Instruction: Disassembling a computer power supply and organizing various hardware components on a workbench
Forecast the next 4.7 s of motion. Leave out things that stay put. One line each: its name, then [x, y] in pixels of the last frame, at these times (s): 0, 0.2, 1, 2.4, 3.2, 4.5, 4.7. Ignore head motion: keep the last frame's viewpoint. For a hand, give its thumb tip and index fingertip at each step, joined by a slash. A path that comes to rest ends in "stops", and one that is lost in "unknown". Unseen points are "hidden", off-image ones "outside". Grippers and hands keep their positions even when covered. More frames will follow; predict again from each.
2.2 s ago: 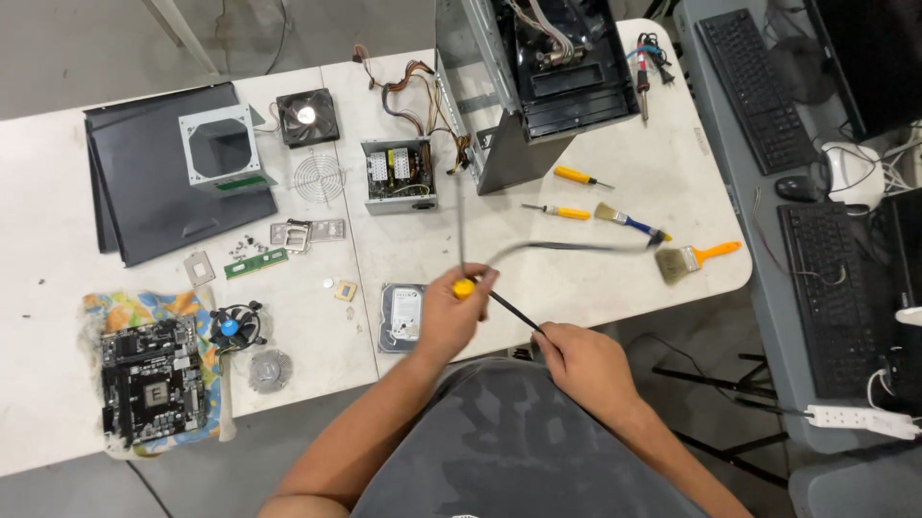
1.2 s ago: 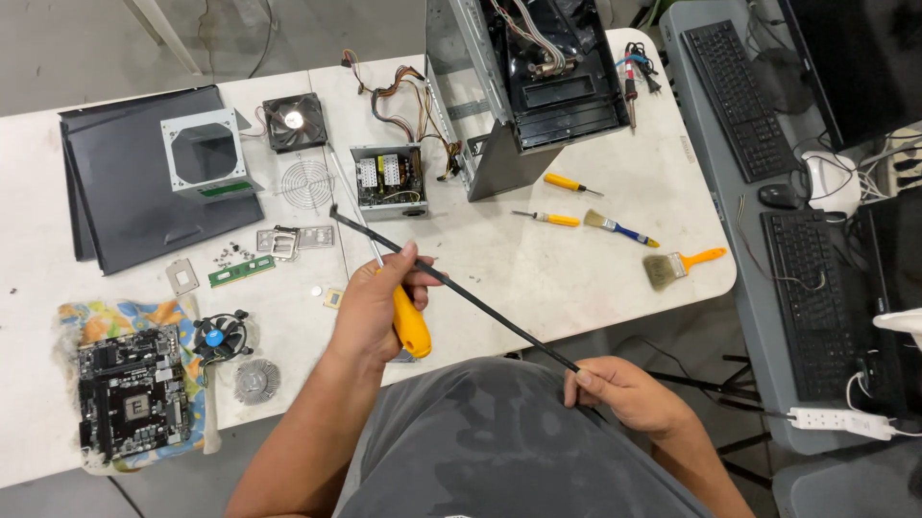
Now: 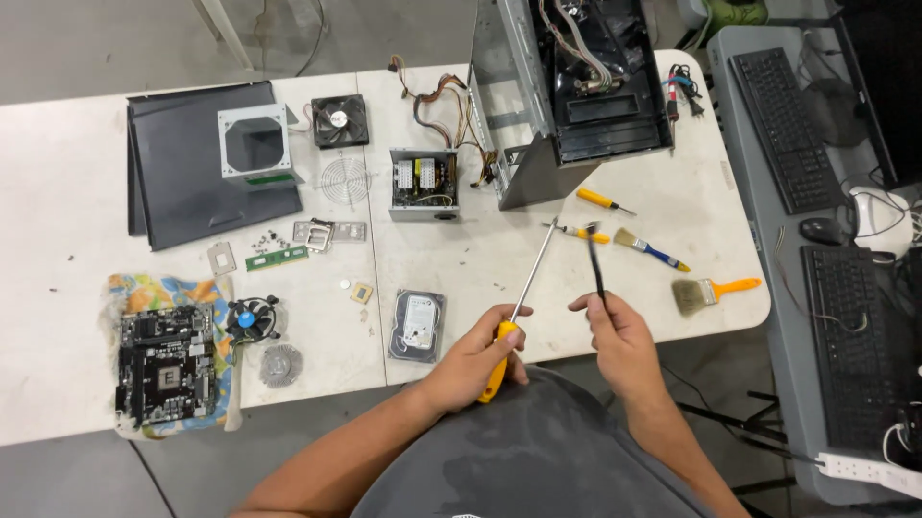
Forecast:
large yellow-handled screwdriver: [509, 325] [503, 314] [508, 323] [507, 312] [497, 339] [506, 337] [523, 377]
black SATA cable: [602, 299] [606, 300] [528, 334] [524, 319] [512, 335] [522, 324] [528, 369]
left hand: [515, 331]/[529, 311] [509, 319]/[523, 304] [517, 323]/[513, 330] [505, 319]/[514, 289] [496, 318]/[515, 322] [503, 319]/[515, 322] [519, 372]/[544, 370]
right hand: [596, 295]/[570, 299] [596, 294]/[569, 297] [534, 328]/[530, 363] [527, 335]/[523, 335] [516, 338]/[528, 375] [531, 331]/[524, 343] [539, 374]/[534, 384]

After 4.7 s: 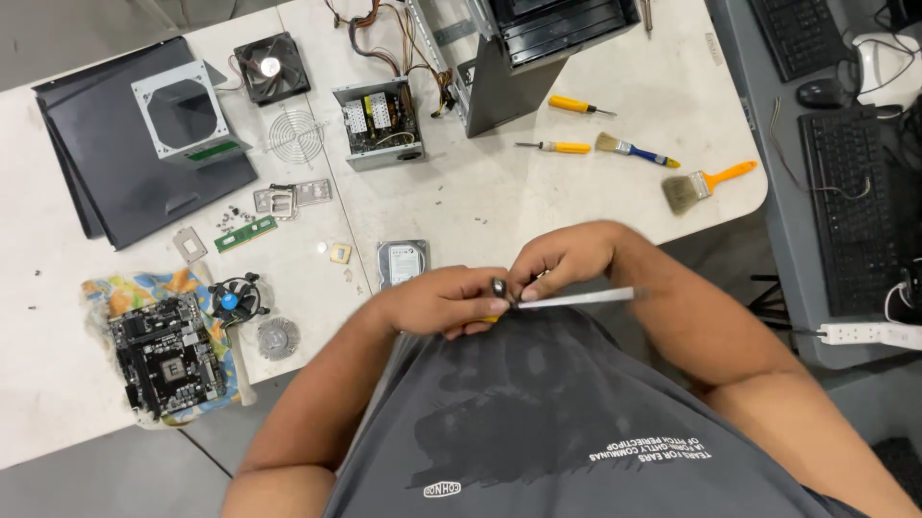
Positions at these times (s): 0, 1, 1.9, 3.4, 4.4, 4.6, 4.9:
large yellow-handled screwdriver: [504, 308] [471, 279] [466, 250] [474, 234] [577, 262] [572, 222] [569, 222]
black SATA cable: [510, 298] [488, 261] [476, 241] [509, 210] [598, 256] [586, 198] [595, 194]
left hand: [499, 304]/[526, 296] [469, 255]/[481, 268] [466, 260]/[459, 254] [489, 237]/[474, 237] [585, 273]/[575, 266] [572, 235]/[559, 241] [573, 228]/[560, 246]
right hand: [522, 301]/[520, 311] [494, 254]/[489, 268] [500, 248]/[500, 242] [511, 224]/[523, 215] [621, 248]/[621, 238] [599, 201]/[611, 195] [597, 200]/[600, 219]

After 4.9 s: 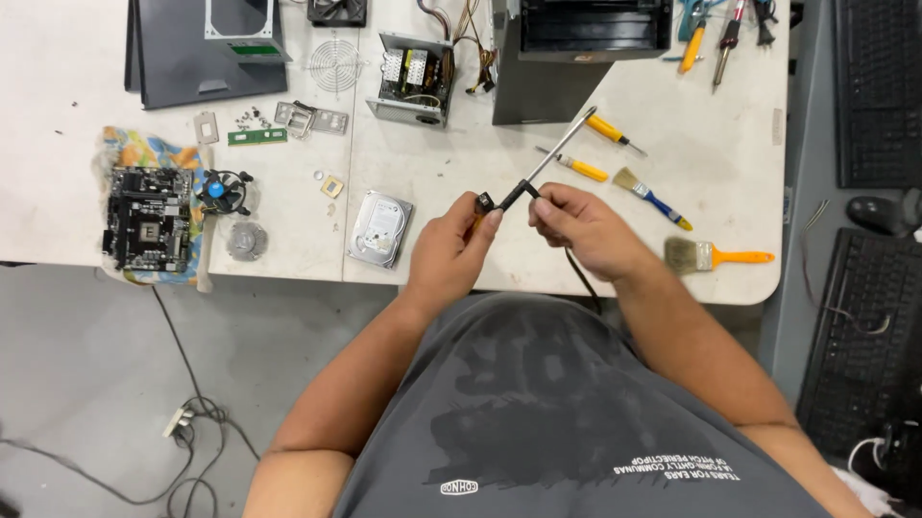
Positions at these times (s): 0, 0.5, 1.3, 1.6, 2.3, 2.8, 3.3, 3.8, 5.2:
large yellow-handled screwdriver: [497, 211] [396, 250] [311, 228] [314, 230] [293, 210] [303, 252] [386, 199] [436, 265] [302, 261]
black SATA cable: [533, 194] [443, 255] [347, 220] [342, 237] [339, 197] [344, 262] [423, 170] [486, 230] [352, 271]
left hand: [497, 218]/[483, 233] [406, 254]/[403, 251] [311, 224]/[307, 233] [310, 236]/[322, 231] [290, 204]/[288, 226] [296, 254]/[293, 260] [390, 206]/[388, 212] [443, 249]/[435, 273] [308, 262]/[282, 274]
right hand: [535, 202]/[533, 222] [458, 241]/[458, 249] [348, 220]/[355, 236] [349, 235]/[362, 235] [361, 199]/[362, 212] [353, 264]/[370, 265] [440, 178]/[436, 174] [511, 231]/[509, 245] [382, 239]/[405, 258]

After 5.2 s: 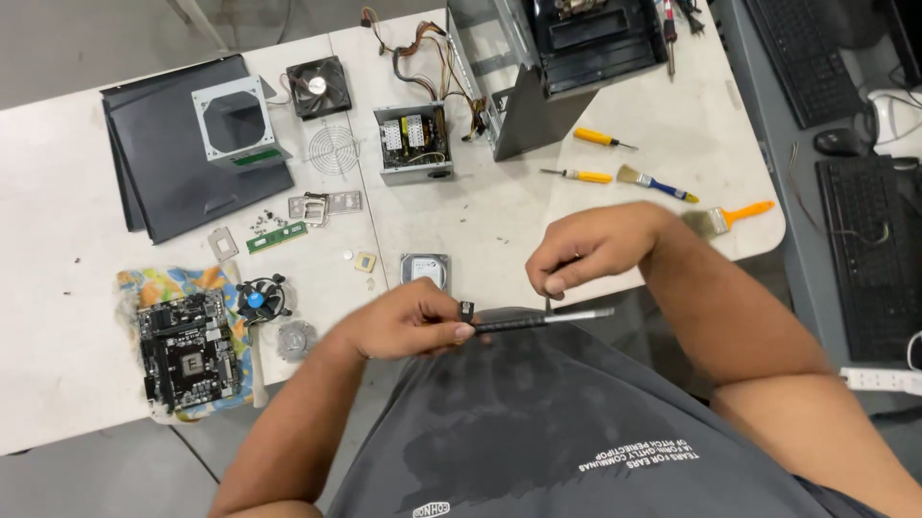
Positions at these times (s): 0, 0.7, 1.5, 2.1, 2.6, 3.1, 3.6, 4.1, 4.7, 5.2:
large yellow-handled screwdriver: [464, 329] [403, 304] [440, 248] [500, 287] [465, 253] [504, 276] [502, 275] [511, 228] [537, 280] [508, 279]
black SATA cable: [516, 324] [439, 272] [472, 214] [546, 273] [488, 217] [538, 233] [540, 268] [540, 198] [587, 229] [561, 271]
left hand: [472, 329]/[447, 347] [403, 304]/[397, 325] [448, 255]/[442, 239] [512, 292]/[502, 302] [473, 259]/[465, 248] [507, 261]/[503, 291] [503, 281]/[490, 283] [514, 238]/[506, 225] [540, 260]/[557, 286] [524, 277]/[509, 291]
right hand: [540, 286]/[555, 297] [476, 263]/[471, 274] [506, 213]/[505, 225] [575, 254]/[570, 249] [514, 210]/[512, 223] [568, 214]/[561, 222] [572, 253]/[577, 252] [572, 184]/[575, 186] [641, 201]/[628, 205] [599, 260]/[606, 255]

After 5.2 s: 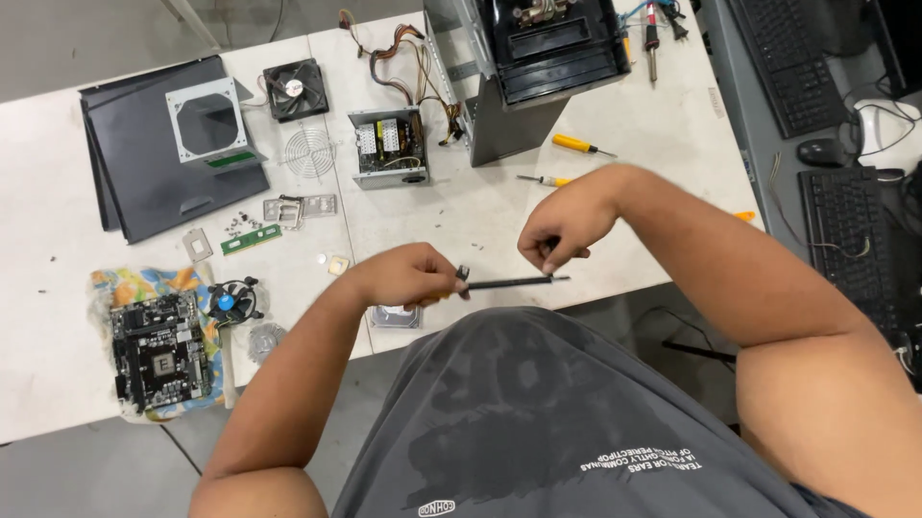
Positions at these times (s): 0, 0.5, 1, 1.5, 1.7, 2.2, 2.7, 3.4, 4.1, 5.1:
large yellow-handled screwdriver: [452, 289] [465, 239] [470, 254] [478, 298] [482, 313] [484, 314] [522, 325] [509, 293] [513, 292] [515, 300]
black SATA cable: [507, 282] [490, 210] [511, 221] [527, 233] [531, 243] [526, 253] [561, 258] [557, 227] [550, 220] [547, 222]
left hand: [467, 288]/[454, 301] [471, 250]/[463, 242] [470, 256]/[466, 270] [483, 276]/[474, 307] [489, 288]/[477, 320] [499, 299]/[471, 326] [541, 319]/[503, 335] [514, 265]/[518, 269] [516, 266]/[532, 294] [520, 277]/[533, 299]
right hand: [547, 272]/[554, 267] [512, 187]/[518, 185] [550, 200]/[539, 189] [567, 190]/[559, 181] [567, 196]/[554, 191] [565, 207]/[549, 203] [609, 186]/[583, 206] [606, 177]/[582, 185] [592, 154]/[568, 169] [585, 156]/[561, 174]

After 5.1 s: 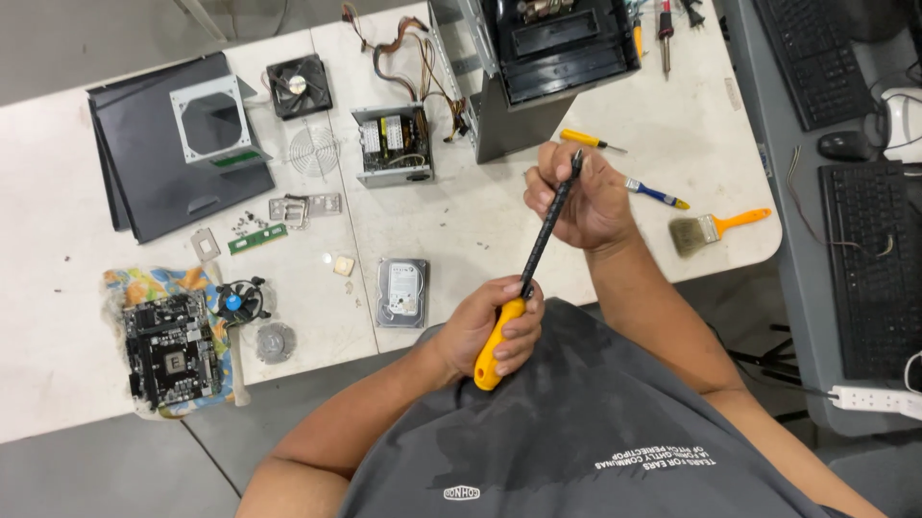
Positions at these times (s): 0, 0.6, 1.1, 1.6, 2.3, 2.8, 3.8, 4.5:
large yellow-handled screwdriver: [516, 305] [526, 285] [520, 286] [516, 291] [517, 299] [528, 287] [487, 257] [400, 285]
black SATA cable: [549, 226] [571, 196] [552, 207] [552, 213] [554, 216] [564, 210] [510, 192] [430, 135]
left hand: [521, 282]/[535, 304] [529, 258]/[537, 282] [528, 244]/[529, 290] [527, 247]/[522, 295] [527, 252]/[526, 299] [535, 247]/[542, 292] [488, 250]/[495, 245] [391, 290]/[402, 281]
right hand: [588, 158]/[564, 176] [630, 106]/[607, 128] [592, 126]/[575, 149] [593, 137]/[574, 159] [595, 142]/[575, 163] [606, 139]/[587, 160] [500, 229]/[476, 223] [418, 179]/[418, 169]

